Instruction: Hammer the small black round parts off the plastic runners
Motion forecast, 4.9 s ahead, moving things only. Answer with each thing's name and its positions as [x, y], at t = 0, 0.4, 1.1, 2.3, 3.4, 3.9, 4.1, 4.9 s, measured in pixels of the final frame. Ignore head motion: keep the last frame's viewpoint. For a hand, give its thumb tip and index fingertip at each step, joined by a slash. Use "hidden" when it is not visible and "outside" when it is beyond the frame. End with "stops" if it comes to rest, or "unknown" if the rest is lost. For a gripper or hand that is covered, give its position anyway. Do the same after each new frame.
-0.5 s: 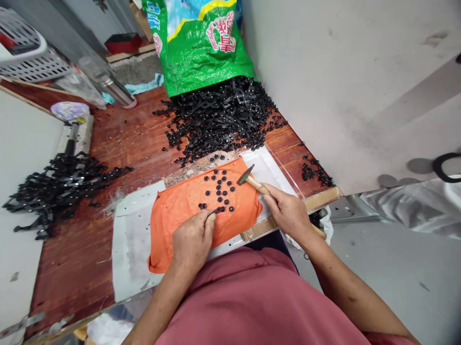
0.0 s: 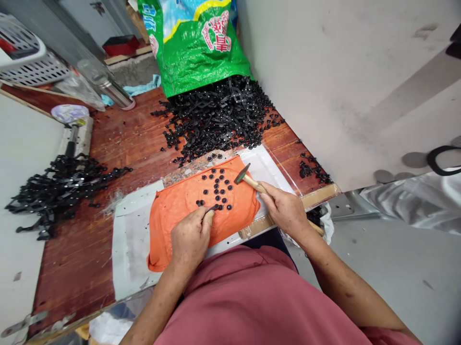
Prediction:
small wooden-handled hammer: [258, 188] [257, 187] [248, 209] [220, 204] [216, 202] [230, 194] [226, 192] [256, 190]
black plastic runner: [209, 209] [210, 211] [212, 208] [212, 234] [210, 225] [222, 230] [202, 219] [202, 200]
left hand: [209, 213]/[212, 215] [211, 213]/[213, 214] [212, 212]/[212, 214] [198, 237]/[203, 216] [211, 214]/[220, 216] [216, 222]/[220, 224] [195, 204]/[199, 211] [196, 190]/[198, 198]
right hand: [263, 194]/[258, 183] [265, 196]/[258, 184] [257, 216]/[243, 200] [219, 229]/[220, 229] [213, 222]/[220, 220] [219, 215]/[223, 216] [225, 208]/[226, 210] [252, 203]/[251, 202]

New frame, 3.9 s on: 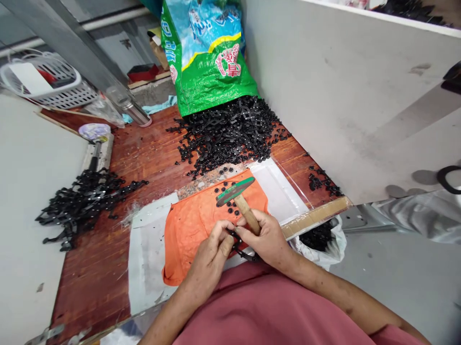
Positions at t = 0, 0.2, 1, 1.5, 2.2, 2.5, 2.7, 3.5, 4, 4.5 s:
small wooden-handled hammer: [244, 208] [240, 206] [268, 203] [264, 204] [242, 204] [239, 202] [241, 200] [243, 195] [240, 201] [216, 214]
black plastic runner: [238, 244] [218, 232] [216, 213] [214, 214] [214, 213] [214, 212] [213, 213] [213, 211] [214, 223] [210, 243]
left hand: [232, 236]/[236, 238] [212, 217]/[214, 224] [211, 203]/[212, 211] [210, 205]/[211, 209] [207, 202]/[212, 206] [206, 201]/[209, 203] [206, 202]/[209, 204] [205, 200]/[209, 202] [210, 212]/[211, 216] [210, 227]/[215, 231]
right hand: [235, 229]/[238, 230] [240, 222]/[241, 223] [265, 216]/[263, 215] [264, 216]/[262, 217] [244, 209]/[236, 196] [244, 208]/[236, 195] [244, 209]/[236, 194] [246, 203]/[236, 186] [246, 217]/[241, 211] [222, 229]/[226, 234]

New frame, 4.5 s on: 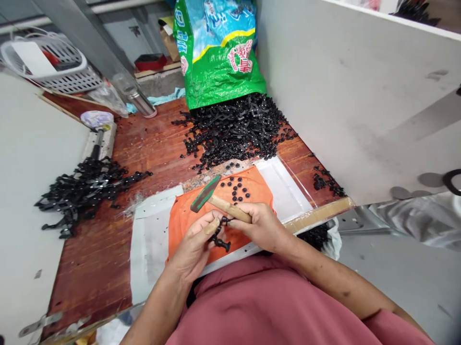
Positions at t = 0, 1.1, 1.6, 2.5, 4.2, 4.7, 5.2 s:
small wooden-handled hammer: [225, 207] [238, 232] [291, 203] [274, 206] [282, 189] stops
black plastic runner: [219, 235] [164, 226] [231, 214] [235, 216] hidden hidden hidden
left hand: [221, 219]/[224, 223] [160, 214]/[157, 213] [227, 206]/[228, 207] [231, 208]/[231, 208] unknown
right hand: [231, 222]/[235, 227] [248, 233]/[247, 235] [291, 207]/[295, 212] [281, 211]/[270, 195] [278, 204]/[275, 193] [278, 202]/[273, 195] [278, 201]/[271, 199]

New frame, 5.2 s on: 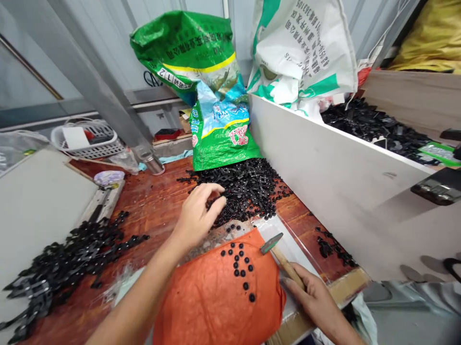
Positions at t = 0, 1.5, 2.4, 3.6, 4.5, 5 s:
small wooden-handled hammer: [285, 264] [257, 272] [289, 313] [287, 312] [284, 296] [277, 300]
black plastic runner: hidden [235, 325] [219, 291] [233, 285] stops
right hand: [284, 278]/[277, 272] [249, 299]/[252, 300] [298, 335]/[294, 334] [296, 331]/[291, 329] [293, 312]/[278, 283] [283, 310]/[269, 282]

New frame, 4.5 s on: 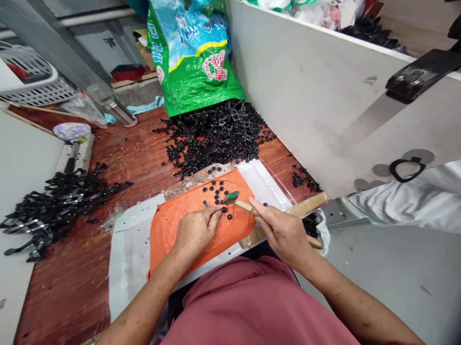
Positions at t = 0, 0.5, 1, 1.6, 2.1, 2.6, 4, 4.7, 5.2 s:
small wooden-handled hammer: [254, 210] [250, 215] [263, 218] [262, 222] [263, 222] [260, 215] [239, 210] [254, 220] [248, 204]
black plastic runner: [215, 209] [215, 209] [205, 228] [224, 227] [224, 227] [225, 228] hidden [214, 213] [213, 215]
left hand: [217, 213]/[215, 215] [216, 214]/[215, 217] [203, 226]/[204, 230] [221, 221]/[219, 235] stops
right hand: [259, 219]/[249, 202] [254, 221]/[244, 205] [270, 226]/[260, 209] [268, 229]/[259, 211] [269, 228]/[259, 211] [264, 225]/[252, 208] [239, 226]/[242, 230] [258, 228]/[252, 224] [255, 214]/[247, 199]

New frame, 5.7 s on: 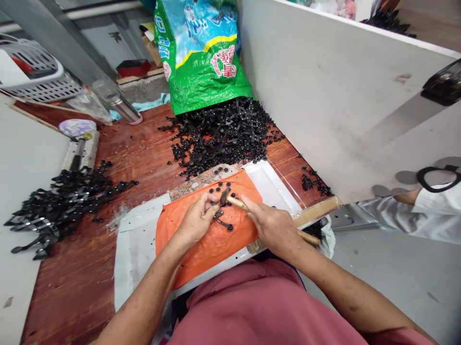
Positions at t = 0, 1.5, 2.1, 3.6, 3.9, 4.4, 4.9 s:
small wooden-handled hammer: [246, 207] [255, 204] [258, 204] [233, 190] [232, 189] [229, 183] [226, 186]
black plastic runner: [220, 218] [220, 218] [204, 202] [209, 204] [209, 204] [208, 206] [210, 219]
left hand: [221, 208]/[218, 205] [220, 206]/[217, 204] [204, 189]/[199, 189] [209, 192]/[206, 191] [207, 193]/[205, 191] [208, 194]/[204, 187] [218, 212]/[205, 194]
right hand: [255, 214]/[243, 195] [260, 212]/[252, 195] [264, 212]/[256, 194] [236, 195]/[225, 180] [239, 195]/[226, 180] [236, 191]/[226, 177] [221, 208]/[222, 204]

